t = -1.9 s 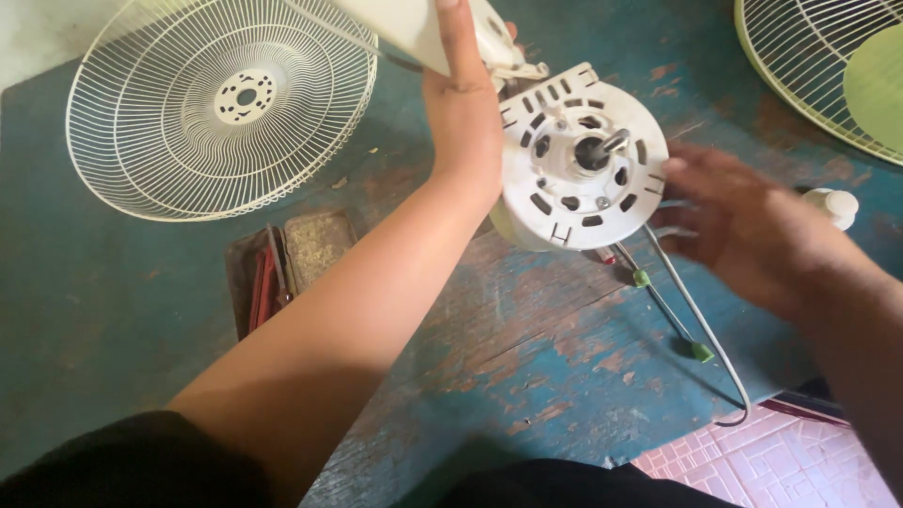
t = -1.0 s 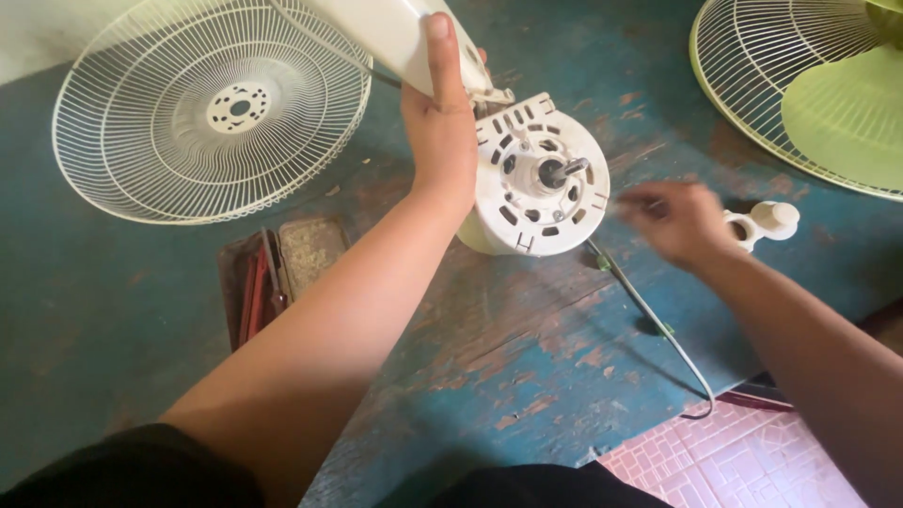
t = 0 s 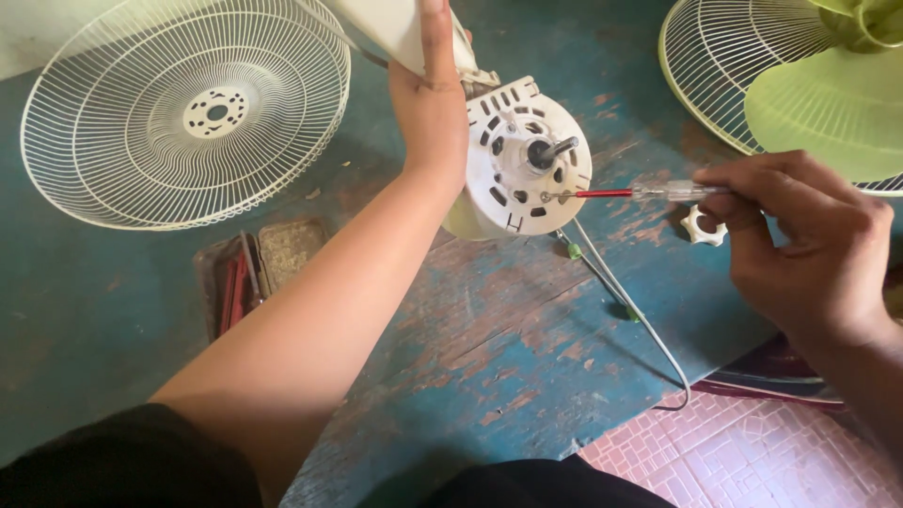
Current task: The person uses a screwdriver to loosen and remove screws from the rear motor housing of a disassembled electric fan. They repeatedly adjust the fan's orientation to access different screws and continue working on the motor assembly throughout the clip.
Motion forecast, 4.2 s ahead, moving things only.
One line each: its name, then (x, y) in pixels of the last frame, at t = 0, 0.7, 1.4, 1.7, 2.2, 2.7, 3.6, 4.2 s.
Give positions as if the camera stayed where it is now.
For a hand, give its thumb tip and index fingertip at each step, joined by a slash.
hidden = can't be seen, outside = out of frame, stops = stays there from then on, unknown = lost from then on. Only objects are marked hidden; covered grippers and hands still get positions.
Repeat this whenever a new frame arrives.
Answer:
white fan motor assembly with stand: (499, 121) (507, 118) (514, 115) (516, 120) (517, 116) (514, 103) stops
red screwdriver with clear handle: (646, 192) (636, 185) (631, 200) (635, 193) (619, 203) (632, 207) (639, 188) (628, 205)
left hand: (428, 3)/(460, 33) outside (489, 3)/outside outside outside/(477, 4) outside outside outside
right hand: (721, 188)/(706, 169) (679, 174)/(684, 168) (648, 183)/(660, 238) (672, 221)/(692, 196) (638, 209)/(642, 205) (657, 231)/(665, 209) (681, 214)/(684, 172) (652, 192)/(651, 236)

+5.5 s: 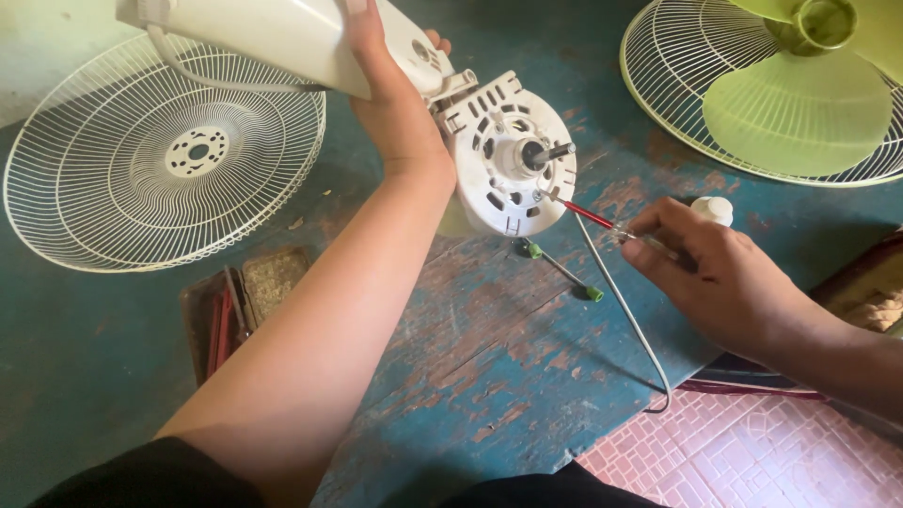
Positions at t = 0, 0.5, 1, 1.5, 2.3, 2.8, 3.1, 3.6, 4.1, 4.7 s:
white fan motor assembly with stand: (487, 121) (485, 118) (482, 122) (485, 131) (477, 172) (459, 168) (469, 167) (458, 173) (466, 181) (464, 171)
red screwdriver with clear handle: (621, 231) (622, 227) (619, 218) (596, 211) (576, 243) (573, 247) (578, 234) (563, 240) (564, 264) (620, 200)
left hand: (368, 12)/(392, 14) (358, 6)/(385, 12) (365, 2)/(389, 11) outside/(431, 7) (392, 58)/(424, 74) (351, 65)/(397, 83) (371, 59)/(406, 76) (356, 66)/(405, 86) (362, 77)/(406, 90) (347, 68)/(403, 87)
right hand: (622, 249)/(636, 246) (629, 247)/(644, 247) (621, 240)/(628, 214) (606, 223)/(602, 209) (627, 257)/(632, 252) (606, 236)/(605, 260) (589, 236)/(594, 232) (612, 250)/(608, 252) (583, 253)/(587, 258) (601, 210)/(607, 227)

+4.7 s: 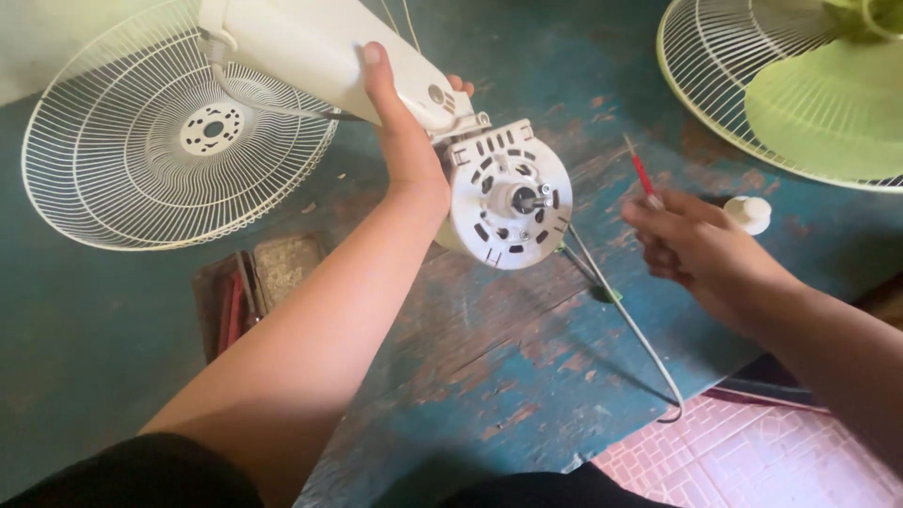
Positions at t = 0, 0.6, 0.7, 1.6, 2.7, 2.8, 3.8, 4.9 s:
white fan motor assembly with stand: (487, 161) (486, 166) (485, 165) (485, 162) (479, 164) (479, 164) (475, 176) (491, 185)
red screwdriver with clear handle: (652, 198) (583, 165) (568, 176) (619, 188) (571, 172) (570, 170) (563, 192) (540, 165)
left hand: (368, 51)/(427, 69) (377, 54)/(430, 72) (378, 55)/(431, 72) (376, 59)/(428, 75) (365, 63)/(431, 80) (365, 62)/(429, 80) (362, 59)/(426, 77) (407, 59)/(436, 95)
right hand: (631, 208)/(636, 225) (549, 193)/(563, 164) (545, 200)/(558, 175) (612, 197)/(609, 207) (545, 194)/(545, 178) (545, 192)/(545, 179) (537, 204)/(531, 192) (559, 208)/(540, 197)

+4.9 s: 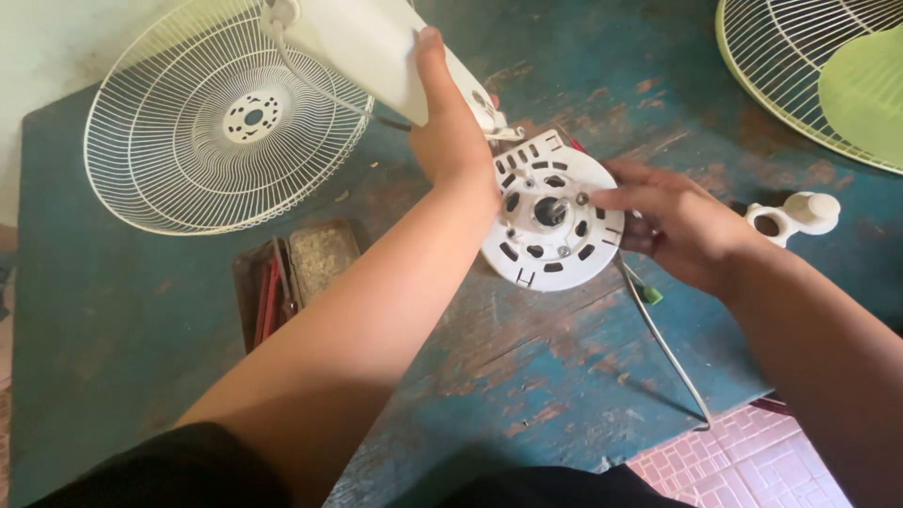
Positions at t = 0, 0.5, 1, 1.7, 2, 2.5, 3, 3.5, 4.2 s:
white fan motor assembly with stand: (522, 169) (545, 171) (556, 170) (551, 177) (552, 180) (575, 141) (583, 108) (580, 105) (566, 113)
red screwdriver with clear handle: (578, 147) (600, 145) (656, 180) (658, 182) (656, 181) (693, 144) (713, 107) (700, 105) (674, 118)
left hand: (432, 32)/(466, 71) (478, 19)/(493, 40) (502, 20)/(515, 43) (561, 94)/(551, 99) (538, 79)/(533, 96) (549, 28)/(538, 55) (532, 2)/(518, 7) (544, 8)/(504, 0) (542, 15)/(507, 5)
right hand: (597, 196)/(577, 182) (611, 200)/(603, 173) (634, 202)/(642, 181) (628, 210)/(636, 214) (615, 212)/(628, 213) (660, 172)/(652, 174) (691, 132)/(671, 134) (658, 134)/(662, 124) (633, 164)/(636, 131)

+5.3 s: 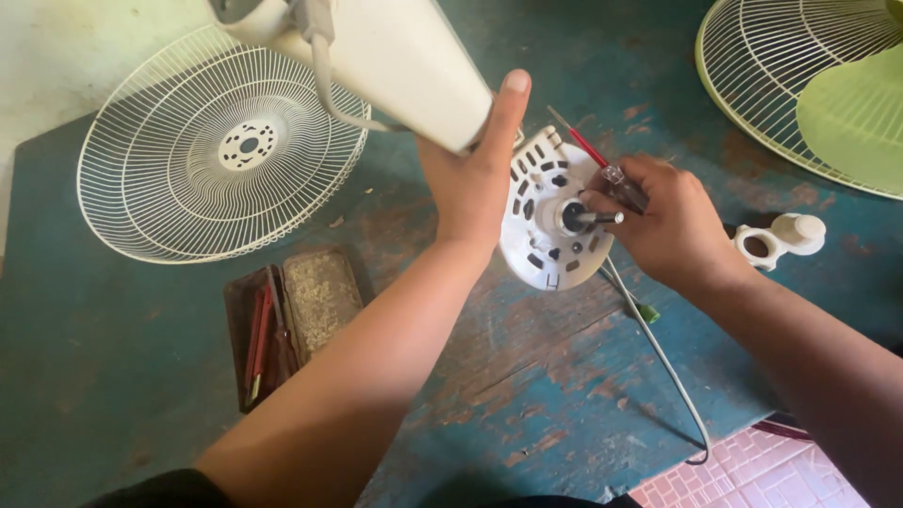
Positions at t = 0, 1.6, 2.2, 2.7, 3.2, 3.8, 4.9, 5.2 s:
white fan motor assembly with stand: (533, 175) hidden hidden (551, 157) (550, 148) (546, 143) (546, 161) (540, 167)
red screwdriver with clear handle: (612, 174) (714, 188) (688, 156) (665, 128) (612, 100) (594, 93) (589, 104) (600, 107)
small metal screw: hidden (604, 160) (604, 160) (616, 153) (577, 144) (555, 147) (559, 165) (557, 171)
right hand: (588, 204)/(602, 191) (719, 186)/(700, 201) (672, 155)/(679, 193) (628, 146)/(630, 159) (587, 152)/(581, 142) (581, 144)/(569, 116) (577, 174)/(562, 140) (575, 176)/(573, 143)

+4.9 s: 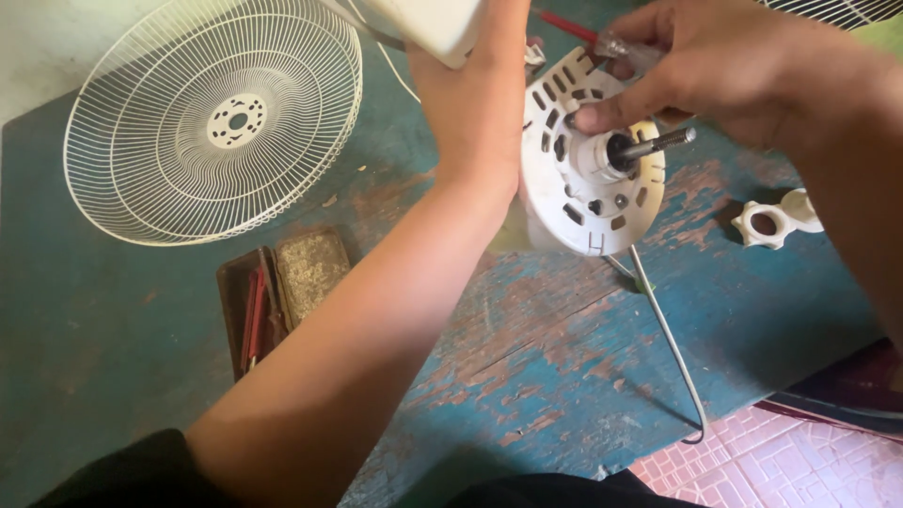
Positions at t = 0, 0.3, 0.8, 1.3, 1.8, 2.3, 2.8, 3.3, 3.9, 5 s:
white fan motor assembly with stand: (559, 113) (552, 119) (554, 113) (554, 112) (545, 122) (548, 117) (550, 114) (554, 142) (540, 160) (529, 162)
red screwdriver with clear handle: (610, 47) (621, 51) (642, 37) (634, 51) (695, 119) (683, 121) (692, 119) (663, 100) (650, 153) (639, 135)
small metal screw: (571, 120) (569, 126) (571, 120) (571, 120) (556, 128) (558, 123) (561, 121) (560, 146) (550, 163) (548, 165)
left hand: outside outside outside outside outside outside outside outside (551, 29)/(461, 7) (533, 27)/(464, 28)
right hand: (593, 129)/(576, 92) (590, 131)/(588, 95) (598, 114)/(590, 66) (590, 123)/(589, 91) (721, 134)/(698, 103) (698, 138)/(682, 105) (705, 136)/(690, 104) (685, 106)/(659, 85) (676, 178)/(669, 155) (652, 147)/(647, 131)

